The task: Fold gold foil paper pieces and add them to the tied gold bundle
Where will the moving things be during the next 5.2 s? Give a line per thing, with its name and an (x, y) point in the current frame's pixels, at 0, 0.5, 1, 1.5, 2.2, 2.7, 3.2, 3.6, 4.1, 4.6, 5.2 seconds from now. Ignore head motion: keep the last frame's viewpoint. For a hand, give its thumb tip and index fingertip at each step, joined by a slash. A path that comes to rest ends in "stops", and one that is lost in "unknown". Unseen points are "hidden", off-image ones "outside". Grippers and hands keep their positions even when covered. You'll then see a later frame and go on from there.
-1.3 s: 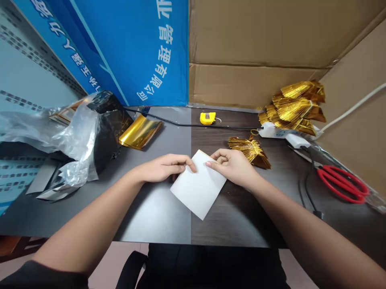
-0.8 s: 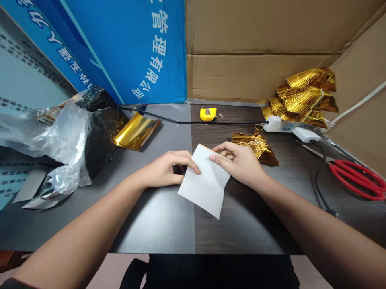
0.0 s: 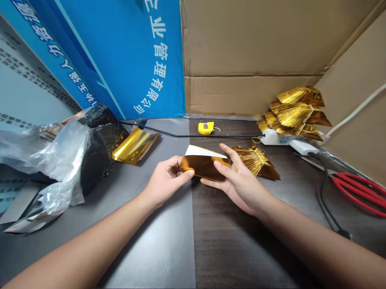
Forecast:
gold foil sheet with white back: (205, 163) (203, 173) (205, 176) (200, 176) (196, 173) (203, 173) (215, 164) (211, 165) (207, 179) (202, 176) (206, 183)
left hand: (197, 171)/(191, 171) (200, 174)/(193, 160) (208, 179)/(200, 176) (201, 167)/(195, 166) (197, 164)/(190, 171) (197, 164)/(200, 168) (204, 172)/(199, 172) (200, 175)/(197, 170) (200, 174)/(197, 173) (193, 164)/(195, 170) (203, 175)/(191, 158)
right hand: (212, 160)/(220, 144) (205, 180)/(213, 142) (203, 173)/(211, 155) (196, 189)/(200, 168) (194, 204)/(203, 147) (217, 179)/(200, 152) (215, 159)/(209, 158) (215, 159)/(212, 151) (232, 155)/(202, 157) (205, 178)/(197, 166) (199, 178)/(202, 171)

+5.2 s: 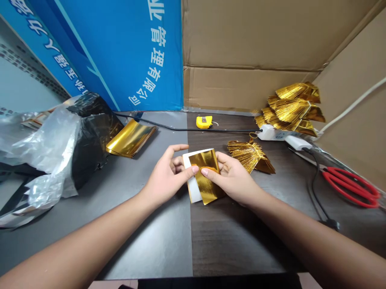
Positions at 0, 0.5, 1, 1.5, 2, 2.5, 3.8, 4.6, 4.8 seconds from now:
gold foil sheet with white back: (204, 176) (205, 178) (206, 183) (206, 185) (203, 181) (197, 172) (203, 189) stops
left hand: (202, 167)/(189, 151) (207, 168)/(194, 161) (208, 170)/(197, 174) (208, 169)/(199, 173) (202, 166)/(195, 170) (196, 159)/(187, 165) (202, 166)/(196, 175) stops
right hand: (198, 171)/(200, 164) (200, 166)/(201, 165) (200, 166)/(209, 168) (201, 164)/(211, 170) (196, 173)/(197, 165) (192, 179)/(199, 171) (202, 164)/(208, 173) stops

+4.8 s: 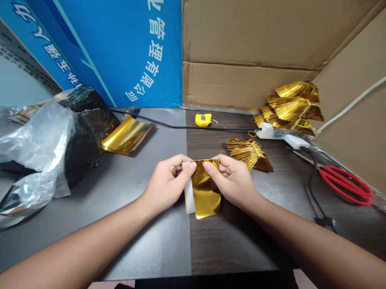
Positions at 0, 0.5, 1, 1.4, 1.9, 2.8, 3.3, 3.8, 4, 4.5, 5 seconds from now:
gold foil sheet with white back: (203, 188) (203, 188) (204, 189) (199, 182) (195, 174) (191, 167) (198, 178) (192, 192) (190, 195) (194, 186) (191, 186)
left hand: (202, 164)/(198, 172) (202, 163)/(196, 174) (199, 164)/(194, 173) (198, 159)/(190, 169) (186, 152)/(184, 160) (185, 147)/(180, 154) (196, 155)/(189, 163) (194, 166)/(190, 171) (193, 171)/(191, 172) (193, 189)/(190, 186) (181, 194)/(179, 177)
right hand: (201, 164)/(206, 172) (205, 159)/(207, 171) (208, 157)/(211, 171) (201, 164)/(211, 176) (195, 173)/(202, 181) (196, 170)/(202, 184) (201, 165)/(211, 179) (198, 169)/(204, 176) (200, 174)/(204, 180) (205, 174)/(206, 172) (208, 180)/(208, 180)

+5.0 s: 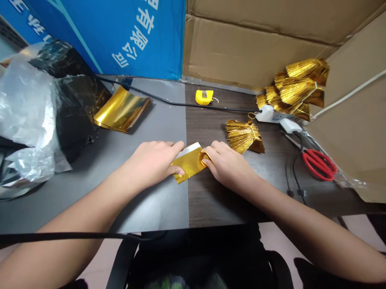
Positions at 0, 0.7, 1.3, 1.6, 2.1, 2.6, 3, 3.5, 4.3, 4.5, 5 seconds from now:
gold foil sheet with white back: (189, 162) (193, 165) (192, 173) (195, 174) (195, 180) (195, 177) stops
left hand: (180, 169)/(178, 154) (179, 174)/(177, 172) (175, 182)/(179, 181) (173, 184)/(179, 184) (171, 191)/(181, 189) (171, 195)/(183, 189) (170, 192)/(181, 186) (168, 192)/(181, 188) (169, 191)/(179, 186) (168, 191)/(179, 188) (168, 193)/(179, 189)
right hand: (205, 158)/(205, 157) (208, 170)/(206, 150) (211, 178)/(210, 181) (221, 179)/(209, 184) (222, 193)/(210, 191) (189, 207)/(184, 182) (193, 213)/(185, 184) (197, 211)/(186, 184) (198, 212)/(186, 185) (198, 212)/(186, 185) (201, 209)/(192, 180)

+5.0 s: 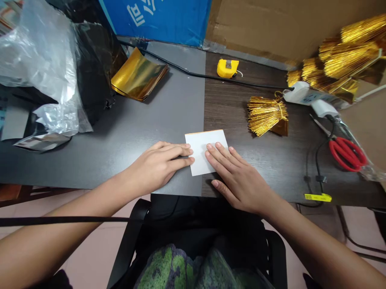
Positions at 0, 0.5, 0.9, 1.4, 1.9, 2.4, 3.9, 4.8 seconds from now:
gold foil sheet with white back: (207, 152) (210, 151) (207, 151) (209, 158) (212, 182) (202, 161) (203, 162) (207, 162)
left hand: (183, 162)/(193, 161) (185, 163)/(193, 162) (184, 163)/(193, 164) (188, 178)/(196, 163) (190, 195)/(196, 194) (199, 185)/(198, 179) (200, 183)/(214, 179) (204, 189)/(218, 184)
right hand: (213, 181)/(206, 154) (189, 180)/(191, 149) (219, 169)/(223, 142) (199, 199)/(200, 164) (224, 200)/(208, 189) (212, 178)/(200, 171) (215, 173)/(206, 169) (212, 168)/(206, 172)

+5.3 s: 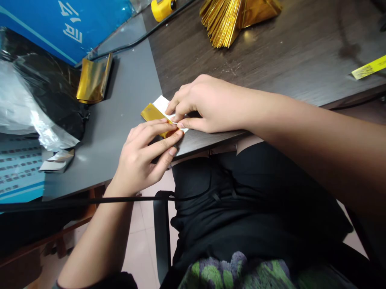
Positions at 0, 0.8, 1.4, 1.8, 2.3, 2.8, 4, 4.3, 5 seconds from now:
gold foil sheet with white back: (163, 116) (162, 117) (158, 117) (158, 120) (158, 121) (163, 123) (174, 124) (170, 125) (171, 126)
left hand: (174, 148)/(188, 135) (174, 148)/(187, 136) (174, 149)/(180, 144) (173, 151)/(177, 149) (169, 156)/(173, 142) (156, 138)/(157, 122) (171, 162)/(170, 147) (169, 165)/(165, 149) (171, 165)/(165, 151)
right hand: (179, 122)/(178, 130) (178, 123)/(178, 131) (187, 125)/(179, 137) (197, 123)/(179, 138) (191, 126)/(177, 142) (193, 126)/(179, 142) (184, 149)/(172, 137) (185, 157)/(170, 136) (192, 157)/(172, 141)

